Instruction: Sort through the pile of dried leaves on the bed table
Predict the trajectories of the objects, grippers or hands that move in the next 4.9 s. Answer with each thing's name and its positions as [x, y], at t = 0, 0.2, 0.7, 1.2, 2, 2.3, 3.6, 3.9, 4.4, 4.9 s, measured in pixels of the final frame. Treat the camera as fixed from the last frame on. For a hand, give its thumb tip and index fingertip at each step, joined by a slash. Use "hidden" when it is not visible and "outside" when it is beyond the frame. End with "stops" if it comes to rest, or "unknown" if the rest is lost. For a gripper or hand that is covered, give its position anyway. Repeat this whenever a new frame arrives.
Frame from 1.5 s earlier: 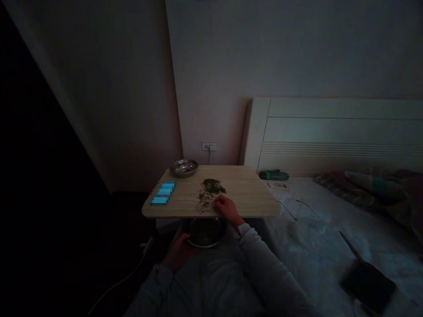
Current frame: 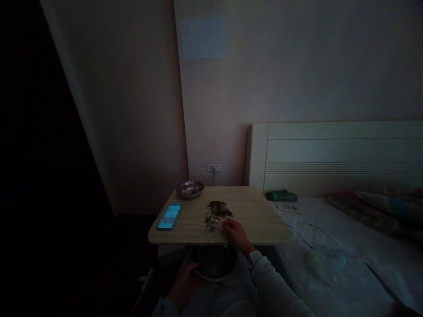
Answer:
clear plastic scraper: [215, 224] [215, 224] [216, 223] [216, 224] [217, 223] [217, 223] [217, 222] [217, 223] [226, 218] [226, 218]
left hand: [199, 262]/[200, 253] [200, 263]/[201, 252] [199, 264]/[201, 254] [201, 261]/[203, 253] [201, 264]/[202, 252] [202, 264]/[202, 252] [201, 265]/[199, 262] stops
right hand: [224, 227]/[222, 228] [224, 227]/[222, 228] [224, 226]/[223, 228] [224, 226]/[223, 227] [225, 226]/[224, 225] [226, 226]/[224, 225] [226, 224]/[224, 223] [226, 223]/[224, 223] [234, 221]/[233, 221] [233, 220]/[232, 220]

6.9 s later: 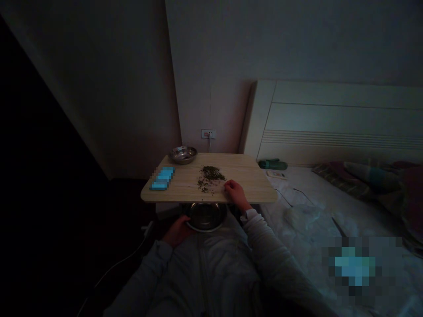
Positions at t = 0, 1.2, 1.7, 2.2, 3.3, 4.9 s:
clear plastic scraper: [217, 186] [205, 193] [204, 194] [205, 195] [206, 192] [182, 187]
right hand: [225, 187]/[224, 188] [214, 193]/[212, 193] [214, 193]/[212, 193] [214, 193]/[212, 193] [216, 192]/[213, 191] [191, 185]/[190, 184]

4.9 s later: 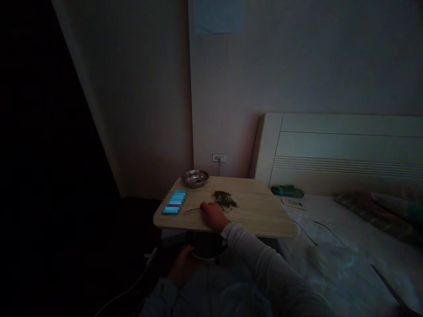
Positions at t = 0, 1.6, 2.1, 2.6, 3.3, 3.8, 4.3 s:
right hand: [202, 211]/[201, 210] [205, 219]/[200, 216] [205, 222]/[199, 218] [205, 216]/[199, 214] stops

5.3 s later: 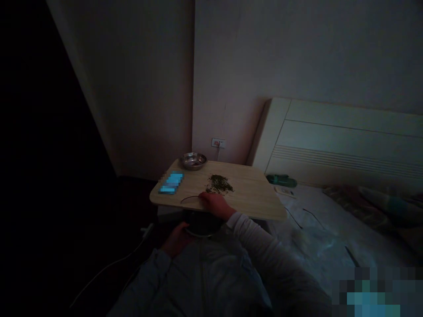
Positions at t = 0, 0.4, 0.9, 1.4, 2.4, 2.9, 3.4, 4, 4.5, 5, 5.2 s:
clear plastic scraper: [191, 201] [192, 200] [191, 198] [192, 201] [191, 203] [192, 202] [192, 204] [193, 205] [199, 202] stops
right hand: [202, 199]/[198, 197] [203, 200]/[199, 198] [202, 200]/[198, 197] [202, 201]/[198, 199] [203, 202]/[199, 200] [203, 202]/[199, 199] [203, 204]/[199, 201] [204, 204]/[200, 201] [210, 203]/[205, 199] stops

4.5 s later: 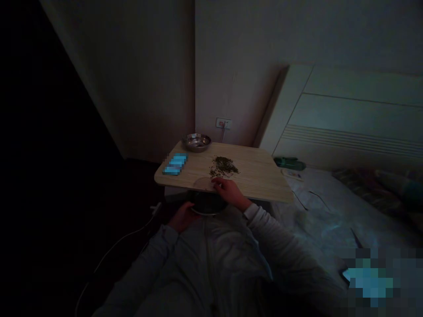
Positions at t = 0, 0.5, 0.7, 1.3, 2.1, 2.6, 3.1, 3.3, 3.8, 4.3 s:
clear plastic scraper: [204, 184] [203, 184] [204, 184] [227, 172] stops
right hand: [214, 185]/[209, 181] [214, 185]/[209, 181] [214, 185]/[209, 182] [234, 176]/[230, 174] [237, 177]/[234, 175] stops

